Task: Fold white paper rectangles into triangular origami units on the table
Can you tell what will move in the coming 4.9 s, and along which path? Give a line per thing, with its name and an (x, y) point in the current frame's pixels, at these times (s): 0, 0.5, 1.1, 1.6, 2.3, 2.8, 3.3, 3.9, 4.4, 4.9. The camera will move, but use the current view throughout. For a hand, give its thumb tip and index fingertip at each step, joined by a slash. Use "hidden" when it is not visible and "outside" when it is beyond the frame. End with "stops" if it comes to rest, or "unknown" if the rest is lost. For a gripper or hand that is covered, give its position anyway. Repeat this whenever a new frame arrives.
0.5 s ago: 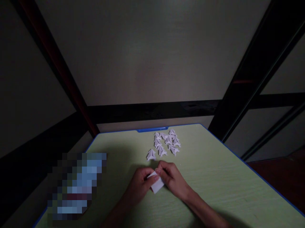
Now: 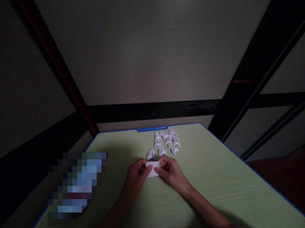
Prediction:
white folded origami paper: (152, 169) (156, 169) (160, 169) (159, 168) (159, 169) (155, 168) (154, 169) (157, 175) stops
left hand: (153, 166)/(151, 170) (154, 167)/(152, 174) (157, 174)/(158, 168) (155, 174)/(157, 168) (153, 169)/(155, 168) (151, 165)/(151, 168) (150, 165)/(149, 170) (153, 170)/(153, 174) stops
right hand: (153, 168)/(159, 169) (157, 164)/(162, 160) (158, 165)/(158, 165) (157, 168)/(158, 164) (155, 171)/(156, 167) (154, 171)/(155, 169) (154, 169)/(157, 168) (156, 172)/(162, 166) (154, 173)/(162, 167) (154, 172)/(160, 167)

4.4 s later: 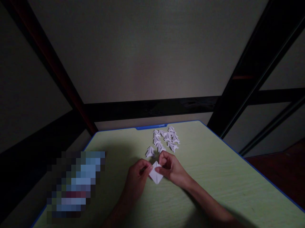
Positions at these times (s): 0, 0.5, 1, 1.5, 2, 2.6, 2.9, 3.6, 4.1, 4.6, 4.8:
white folded origami paper: (156, 173) (155, 173) (156, 172) (158, 174) (159, 176) (159, 173) (155, 163) (155, 166) (151, 164) stops
left hand: (153, 167)/(152, 171) (151, 167)/(150, 170) (152, 166)/(151, 170) (155, 169)/(152, 170) (156, 169)/(154, 179) (156, 172)/(155, 178) (154, 167)/(153, 170) (153, 164)/(155, 167) (152, 163)/(154, 167) (154, 163)/(156, 165) (154, 164)/(156, 164)
right hand: (154, 171)/(161, 165) (153, 170)/(159, 165) (155, 171)/(159, 164) (156, 173)/(159, 166) (158, 176)/(161, 167) (159, 175)/(160, 165) (156, 171)/(161, 156) (156, 165)/(159, 162) (152, 169)/(159, 161) (155, 165)/(154, 163) (156, 166)/(154, 165)

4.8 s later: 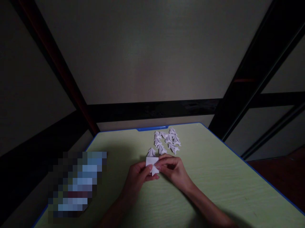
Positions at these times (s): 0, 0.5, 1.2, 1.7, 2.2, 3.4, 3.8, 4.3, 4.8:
right hand: (157, 167)/(155, 166) (157, 170)/(155, 172) (156, 168)/(157, 170) (155, 169)/(155, 171) (153, 171)/(156, 171) (155, 166)/(159, 172) (155, 166)/(157, 172) (155, 167)/(160, 172) (155, 169)/(158, 166)

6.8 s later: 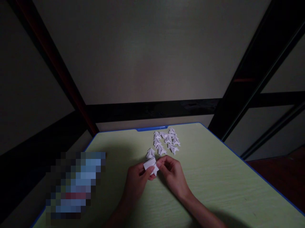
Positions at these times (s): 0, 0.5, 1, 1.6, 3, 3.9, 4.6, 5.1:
white folded origami paper: (151, 167) (150, 167) (150, 167) (150, 168) (151, 168) (150, 179) stops
left hand: (154, 167)/(155, 167) (153, 166)/(154, 169) (153, 167)/(154, 170) (154, 167)/(156, 169) (153, 168)/(154, 168) (154, 175)/(153, 182) (157, 176)/(155, 184) (155, 174)/(152, 183)
right hand: (157, 162)/(158, 166) (157, 164)/(157, 168) (154, 166)/(156, 170) (152, 170)/(157, 173) (155, 168)/(156, 163) (153, 174)/(155, 177) (153, 171)/(157, 176) (153, 171)/(158, 174)

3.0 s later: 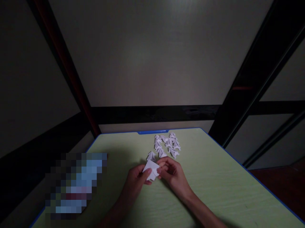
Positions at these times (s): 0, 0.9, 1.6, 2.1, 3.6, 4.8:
white folded origami paper: (152, 170) (151, 182) (153, 184) (151, 182) (151, 174) (151, 180)
left hand: (154, 170)/(155, 171) (155, 177)/(154, 185) (158, 179)/(155, 187) (156, 177)/(153, 186) (156, 176)/(157, 175) (153, 181)/(156, 183)
right hand: (156, 170)/(157, 165) (154, 176)/(156, 179) (153, 173)/(158, 179) (153, 173)/(159, 177) (155, 173)/(157, 173) (157, 181)/(155, 181)

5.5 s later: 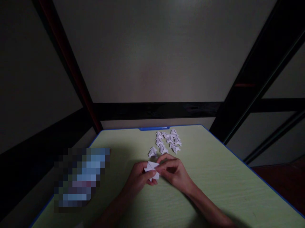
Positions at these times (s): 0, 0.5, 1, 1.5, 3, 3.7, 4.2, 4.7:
white folded origami paper: (152, 170) (153, 170) (153, 169) (153, 168) (156, 167) (162, 176) (160, 175) (156, 174)
left hand: (157, 172)/(158, 171) (156, 171)/(159, 171) (157, 167)/(158, 167) (156, 166)/(158, 165) (152, 164)/(151, 159) (157, 174)/(162, 171) (156, 168)/(157, 172) (154, 165)/(152, 170)
right hand: (158, 170)/(154, 171) (159, 172)/(157, 172) (156, 169)/(162, 169) (161, 169)/(162, 171) (161, 161)/(164, 164) (160, 165)/(164, 169) (157, 163)/(162, 169) (155, 167)/(160, 172)

